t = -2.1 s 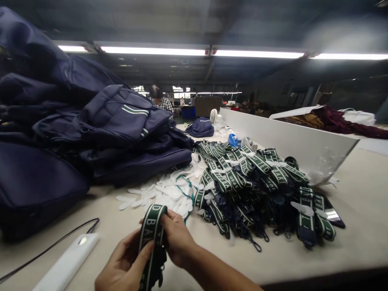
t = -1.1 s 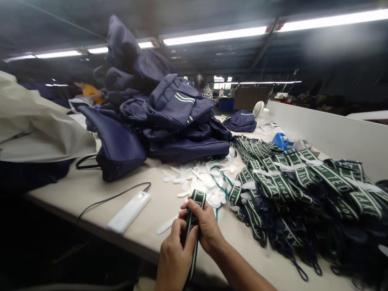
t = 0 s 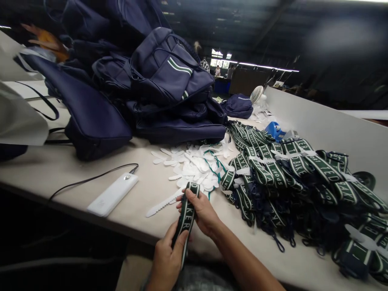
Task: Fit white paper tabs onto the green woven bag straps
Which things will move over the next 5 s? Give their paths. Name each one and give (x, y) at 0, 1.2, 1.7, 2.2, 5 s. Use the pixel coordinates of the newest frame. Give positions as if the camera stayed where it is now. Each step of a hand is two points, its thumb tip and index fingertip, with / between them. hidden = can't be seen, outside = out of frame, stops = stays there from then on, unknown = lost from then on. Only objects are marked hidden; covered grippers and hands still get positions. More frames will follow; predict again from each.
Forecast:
green woven lettered strap: (186, 220) (137, 230) (135, 226) (132, 221) hidden
white paper tab: (164, 205) (186, 177) (177, 172) (178, 138) (170, 191)
left hand: (187, 230)/(186, 226) (143, 228)/(145, 223) unknown
right hand: (191, 186)/(185, 193) (197, 180)/(196, 180) (174, 170)/(179, 170) (189, 158)/(195, 161) (183, 200)/(186, 205)

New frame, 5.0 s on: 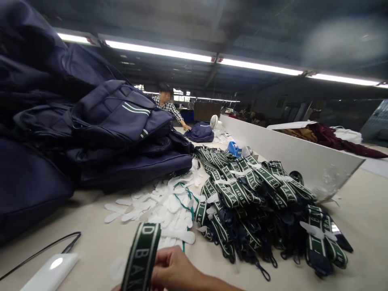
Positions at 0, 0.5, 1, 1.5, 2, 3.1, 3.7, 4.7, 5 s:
green woven lettered strap: hidden hidden (147, 274) outside outside outside outside outside outside
white paper tab: (120, 268) (144, 254) (129, 264) (135, 290) outside outside outside outside outside
right hand: (142, 272)/(149, 275) (158, 255)/(157, 265) (153, 263)/(154, 267) (146, 290)/(143, 290) outside outside outside outside outside

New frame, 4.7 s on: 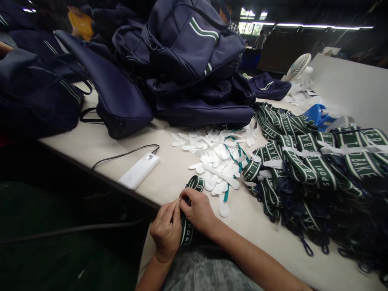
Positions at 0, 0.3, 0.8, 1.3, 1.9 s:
white paper tab: (181, 200) (180, 201) (185, 202) (183, 203) (184, 208)
right hand: (183, 201)/(180, 201) (182, 201)/(180, 201) (188, 201)/(184, 201) (187, 203)/(184, 201) (188, 204)/(193, 218)

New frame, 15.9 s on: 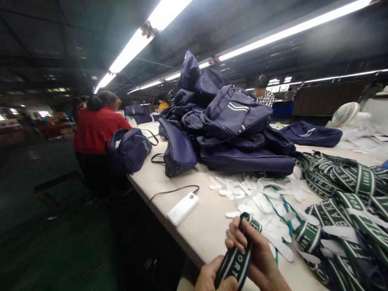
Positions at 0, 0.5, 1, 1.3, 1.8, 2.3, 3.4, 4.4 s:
green woven lettered strap: (238, 259) (244, 272) (247, 257) (246, 266) (218, 249) (211, 244) (230, 227) (230, 233)
white paper tab: (276, 241) (276, 241) (276, 241) (276, 241) (263, 221) (256, 223) (241, 233) (250, 242)
right hand: (244, 222)/(238, 228) (248, 221)/(243, 226) (248, 221)/(242, 221) (247, 228)/(245, 236) (262, 227)/(262, 222) (264, 236)/(267, 238) (250, 231)/(249, 233) (252, 235)/(254, 246)

